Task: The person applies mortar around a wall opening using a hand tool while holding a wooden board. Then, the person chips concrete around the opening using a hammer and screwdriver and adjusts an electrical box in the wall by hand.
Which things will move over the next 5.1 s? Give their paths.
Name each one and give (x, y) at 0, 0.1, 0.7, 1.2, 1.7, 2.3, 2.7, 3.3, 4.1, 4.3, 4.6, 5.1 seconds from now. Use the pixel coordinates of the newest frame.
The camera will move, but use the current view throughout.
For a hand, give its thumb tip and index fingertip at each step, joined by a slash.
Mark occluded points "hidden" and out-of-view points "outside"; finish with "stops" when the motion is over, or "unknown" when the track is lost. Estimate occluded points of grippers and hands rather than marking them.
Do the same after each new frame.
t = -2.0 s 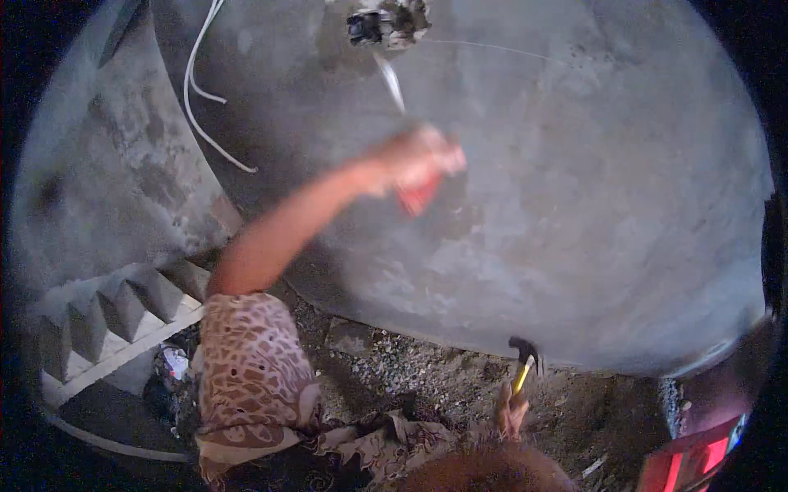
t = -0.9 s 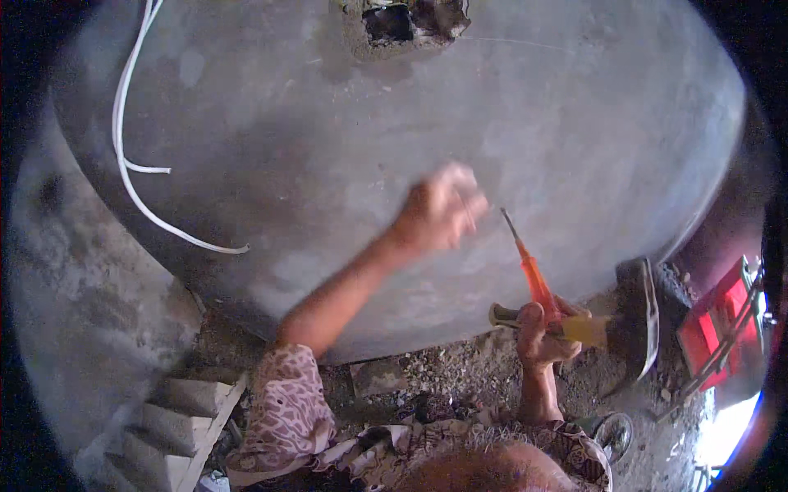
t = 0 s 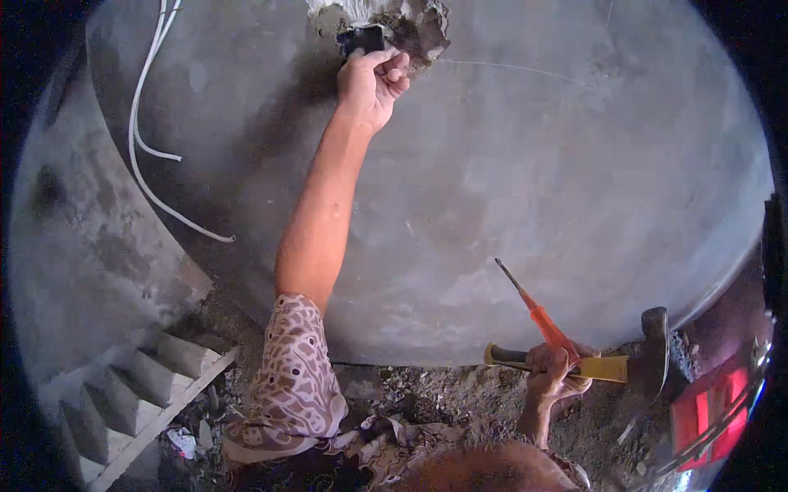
claw hammer with yellow and black handle: (597, 368) (598, 363) (588, 349) (604, 335) (581, 377) (576, 362) (571, 349) (574, 357) (578, 351) (577, 353) (582, 350) (668, 170)
orange-handled screwdriver: (539, 317) (539, 316) (525, 315) (531, 286) (523, 313) (519, 312) (513, 304) (510, 310) (512, 307) (511, 310) (516, 308) (553, 88)
black electrical box: (361, 42) (367, 41) (360, 36) (379, 36) (379, 36) (379, 36) (379, 36) (379, 36) (379, 36) (379, 36) (392, 23) (392, 44)
left hand: (392, 48)/(394, 48) (384, 42)/(391, 44) (373, 40)/(380, 38) (339, 17)/outside (363, 25)/outside (364, 5)/outside outside (371, 14)/outside (371, 14)/outside (379, 23)/outside (385, 21)/outside outside
right hand: (556, 343)/(568, 341) (561, 341)/(569, 342) (553, 332)/(553, 345) (573, 318)/(571, 323) (551, 346)/(556, 349) (550, 342)/(558, 342) (539, 335)/(548, 335) (537, 340)/(550, 339) (542, 338)/(548, 336) (535, 340)/(549, 338) (546, 335)/(560, 328) (606, 121)/(598, 129)

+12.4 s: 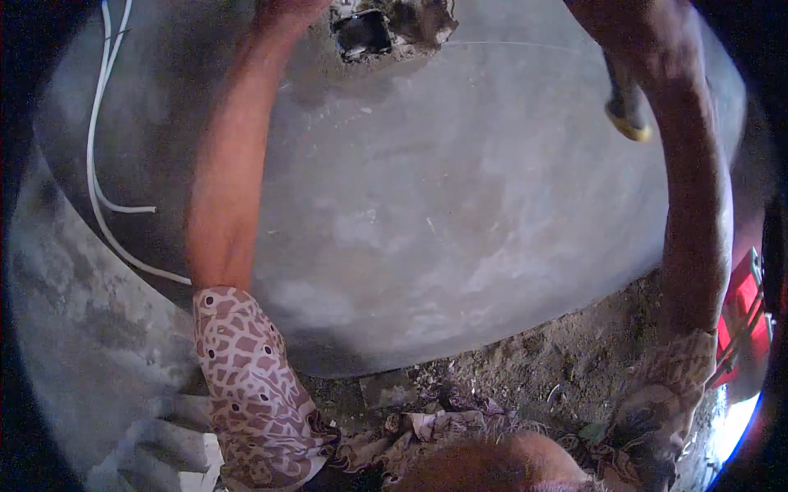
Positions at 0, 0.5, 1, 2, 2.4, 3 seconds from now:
claw hammer with yellow and black handle: hidden hidden hidden (671, 213) (668, 216) (695, 237)
orange-handled screwdriver: hidden hidden hidden (358, 92) (359, 105) (179, 44)
left hand: outside outside outside (386, 71)/(370, 57) (393, 83)/(374, 66) outside

